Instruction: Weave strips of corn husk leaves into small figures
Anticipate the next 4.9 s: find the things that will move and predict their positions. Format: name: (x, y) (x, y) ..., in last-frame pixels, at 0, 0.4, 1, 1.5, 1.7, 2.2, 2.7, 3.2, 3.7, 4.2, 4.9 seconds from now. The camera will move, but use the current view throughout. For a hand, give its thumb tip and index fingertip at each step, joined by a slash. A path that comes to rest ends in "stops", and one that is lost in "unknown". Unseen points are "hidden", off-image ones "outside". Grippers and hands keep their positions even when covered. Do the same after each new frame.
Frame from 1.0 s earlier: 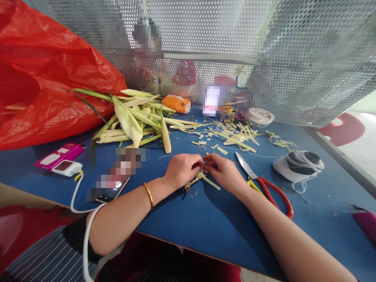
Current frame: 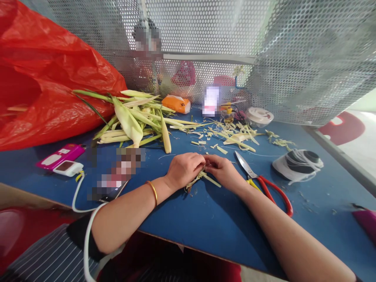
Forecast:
small woven corn husk figure: (201, 175) (201, 173) (196, 169) (199, 168) (202, 168) (199, 175) (198, 175) (197, 178) (198, 175) stops
left hand: (202, 164)/(203, 167) (197, 164)/(199, 166) (190, 159)/(191, 162) (192, 160)/(193, 163) (198, 162)/(197, 165) (202, 165)/(200, 166) (200, 165)/(197, 168) (202, 167)/(202, 172) (207, 165)/(204, 169) (206, 163)/(204, 163) (202, 168)/(203, 167)
right hand: (205, 167)/(200, 165) (206, 166)/(202, 168) (218, 173)/(214, 181) (205, 162)/(207, 171) (209, 161)/(210, 169) (205, 164)/(209, 174) (205, 164)/(208, 174) (204, 160)/(205, 170) (204, 166)/(204, 168) (203, 166)/(207, 170) (205, 166)/(198, 159)

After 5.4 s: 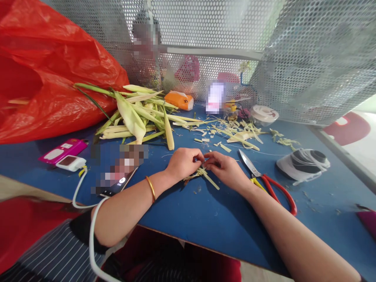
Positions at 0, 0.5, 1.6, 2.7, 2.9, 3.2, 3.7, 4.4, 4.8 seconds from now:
small woven corn husk figure: (201, 172) (204, 171) (200, 164) (203, 170) (203, 168) (212, 156) (220, 153) (212, 155) (214, 155)
left hand: (199, 162)/(204, 162) (201, 161)/(204, 162) (194, 156)/(194, 158) (207, 156)/(202, 158) (208, 155)/(205, 157) (206, 143)/(197, 135) (230, 172)/(226, 146) (226, 159)/(223, 155) (217, 155)/(217, 158)
right hand: (209, 166)/(203, 159) (208, 164)/(202, 161) (213, 164)/(216, 169) (206, 161)/(210, 165) (204, 163)/(204, 162) (218, 148)/(217, 152) (231, 140)/(228, 144) (224, 144)/(222, 148) (227, 142)/(226, 145)

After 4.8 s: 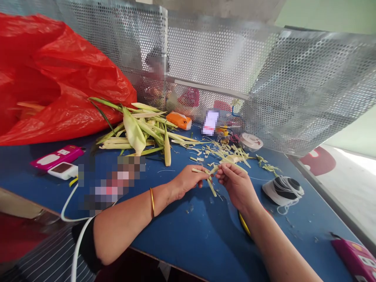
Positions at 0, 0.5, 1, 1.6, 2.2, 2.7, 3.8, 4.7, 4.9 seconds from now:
small woven corn husk figure: (209, 175) (204, 175) (202, 172) (199, 168) (200, 169) (201, 171) (206, 166) (213, 180) (209, 174)
scissors with red and yellow handles: (242, 219) (242, 219) (246, 202) (242, 205) (227, 200) (223, 199) (235, 170) (230, 179) (232, 177)
left hand: (212, 175)/(211, 178) (209, 174)/(208, 179) (204, 172)/(205, 175) (204, 166)/(203, 169) (204, 167)/(204, 171) (208, 168)/(204, 173) (210, 169)/(205, 164) (218, 179)/(211, 176) (214, 172)/(209, 171)
right hand: (221, 164)/(220, 167) (224, 163)/(224, 164) (254, 217)/(251, 200) (241, 205)/(230, 198) (225, 203)/(223, 207) (216, 200)/(213, 198) (225, 172)/(228, 164) (215, 181)/(219, 172) (219, 181)/(222, 171)

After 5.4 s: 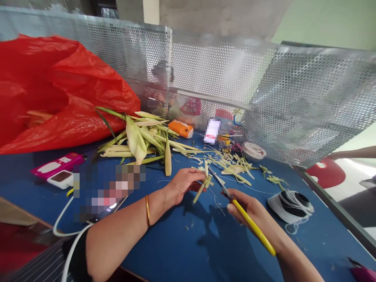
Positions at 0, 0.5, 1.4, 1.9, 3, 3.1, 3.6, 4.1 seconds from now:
small woven corn husk figure: (206, 181) (206, 182) (206, 176) (212, 178) (204, 174) (199, 168) (191, 163) (197, 165)
scissors with red and yellow handles: (234, 202) (231, 203) (234, 195) (235, 191) (242, 192) (244, 198) (230, 205) (233, 203)
left hand: (208, 177)/(207, 178) (208, 178)/(207, 178) (207, 174)/(204, 174) (207, 177)/(207, 176) (209, 176)/(206, 172) (203, 168)/(201, 166) (197, 160)/(195, 159) (199, 164)/(200, 162)
right hand: (222, 205)/(219, 196) (219, 207)/(217, 201) (223, 200)/(222, 190) (222, 191)/(224, 182) (228, 194)/(231, 182) (230, 202)/(229, 186) (219, 209)/(219, 197) (222, 207)/(222, 193)

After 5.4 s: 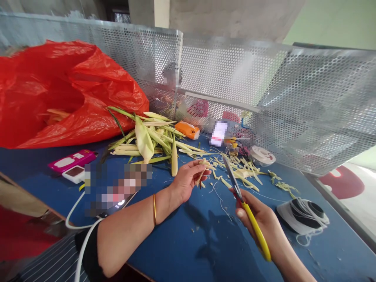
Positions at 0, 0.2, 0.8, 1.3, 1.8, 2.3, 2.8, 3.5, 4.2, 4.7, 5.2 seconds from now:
scissors with red and yellow handles: (243, 203) (234, 207) (231, 208) (230, 207) (230, 208) (247, 203) (243, 203) (240, 203) stops
left hand: (208, 166)/(206, 163) (209, 166)/(204, 164) (210, 167)/(203, 164) (214, 171)/(208, 169) (213, 170)/(208, 168) (215, 172)/(209, 167) (210, 172)/(205, 166) (207, 172)/(206, 168) (206, 175)/(205, 173) stops
right hand: (231, 208)/(228, 193) (224, 213)/(221, 196) (219, 211)/(223, 198) (217, 209)/(224, 198) (217, 208)/(222, 205) (234, 203)/(232, 190) (236, 205)/(236, 189) (235, 205)/(236, 190) (234, 206)/(235, 191) (236, 207)/(237, 193) (239, 205)/(238, 192)

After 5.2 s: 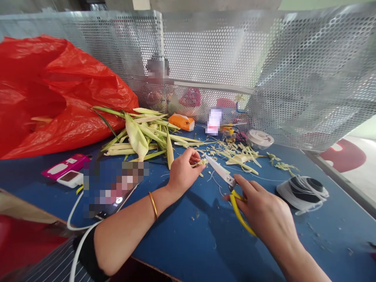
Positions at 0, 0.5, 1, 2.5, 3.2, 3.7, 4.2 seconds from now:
small woven corn husk figure: (201, 163) (204, 160) (214, 170) (224, 188) (224, 191) (224, 194) (228, 193)
left hand: (204, 166)/(200, 160) (204, 161)/(203, 158) (216, 173)/(215, 169) (234, 195)/(226, 199) (232, 198)/(227, 196) (233, 186)/(231, 198) (235, 190)/(231, 197)
right hand: (236, 190)/(235, 178) (241, 192)/(241, 184) (234, 178)/(232, 175) (224, 180)/(226, 184) (226, 183)/(229, 194) (228, 183)/(228, 192) (228, 181)/(227, 191)

